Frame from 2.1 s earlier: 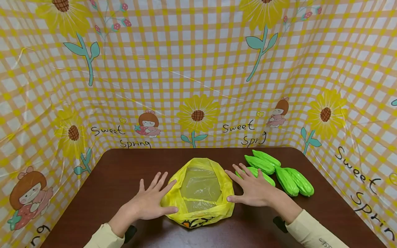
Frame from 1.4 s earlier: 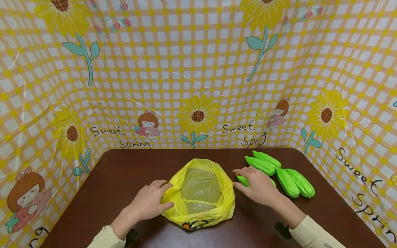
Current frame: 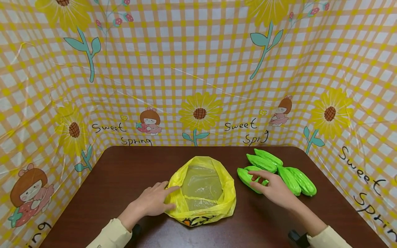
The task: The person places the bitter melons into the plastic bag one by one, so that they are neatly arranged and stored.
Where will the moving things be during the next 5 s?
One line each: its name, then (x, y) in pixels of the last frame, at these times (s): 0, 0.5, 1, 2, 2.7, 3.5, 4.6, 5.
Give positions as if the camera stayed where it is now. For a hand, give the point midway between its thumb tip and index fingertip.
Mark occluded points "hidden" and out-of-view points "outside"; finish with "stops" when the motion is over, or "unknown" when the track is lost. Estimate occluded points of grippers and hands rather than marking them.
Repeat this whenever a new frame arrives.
green bitter melon: (251, 180) (251, 180) (251, 180) (251, 180) (251, 180) (251, 180) (244, 171) (240, 166)
right hand: (258, 176) (264, 173) (266, 175) (267, 179) (267, 181) (266, 181) (261, 171) (257, 165)

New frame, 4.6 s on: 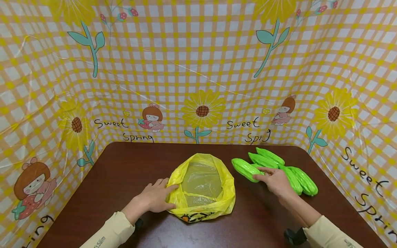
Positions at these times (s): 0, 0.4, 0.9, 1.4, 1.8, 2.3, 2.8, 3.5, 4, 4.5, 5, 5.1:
green bitter melon: (246, 169) (242, 164) (233, 161) (225, 159) (219, 158) (211, 160) (203, 163) stops
right hand: (263, 170) (259, 164) (251, 160) (242, 156) (237, 155) (228, 157) (219, 159) (217, 160) (219, 162) (219, 158) (222, 158) (223, 158)

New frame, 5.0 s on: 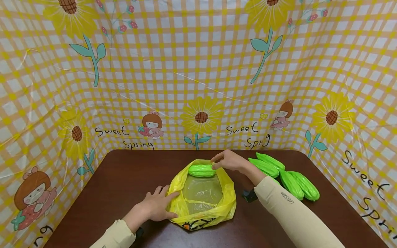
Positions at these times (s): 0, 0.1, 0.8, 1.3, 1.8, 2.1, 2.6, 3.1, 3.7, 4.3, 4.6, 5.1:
right hand: (222, 163) (223, 163) (240, 163) (253, 166) (262, 167) (267, 170) (273, 173) (278, 174) (277, 176) (279, 180) stops

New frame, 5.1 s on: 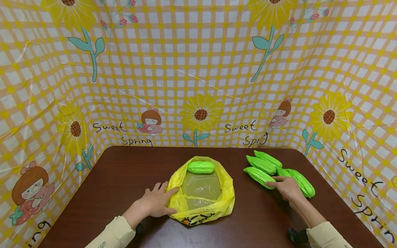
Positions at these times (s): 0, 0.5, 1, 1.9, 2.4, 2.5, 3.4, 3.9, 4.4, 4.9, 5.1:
green bitter melon: (260, 177) (261, 178) (259, 179) (252, 173) (247, 169) (246, 168) (235, 161) (229, 160) (221, 160) (213, 163) (209, 164)
right hand: (277, 179) (276, 180) (275, 180) (269, 175) (264, 170) (263, 169) (252, 161) (247, 160) (239, 159) (230, 162) (226, 163)

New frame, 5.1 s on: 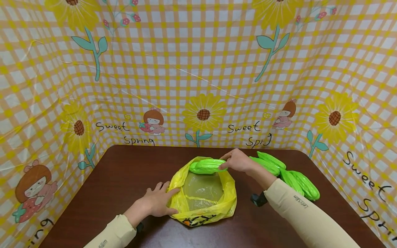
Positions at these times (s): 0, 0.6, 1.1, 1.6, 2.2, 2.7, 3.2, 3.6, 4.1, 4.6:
green bitter melon: (211, 165) (204, 172) (202, 176) stops
right hand: (229, 164) (221, 170) (220, 173) (220, 175) (221, 176) (221, 175) (227, 171) (236, 168) (252, 167) (265, 169)

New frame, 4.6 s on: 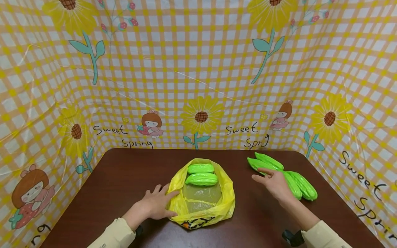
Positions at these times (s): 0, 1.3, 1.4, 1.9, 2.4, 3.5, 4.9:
green bitter melon: (291, 185) (291, 185) (291, 185) (291, 185) (291, 185) (290, 185) (280, 173)
right hand: (263, 170) (297, 182) (299, 183) (302, 184) (302, 186) (304, 188) (295, 177)

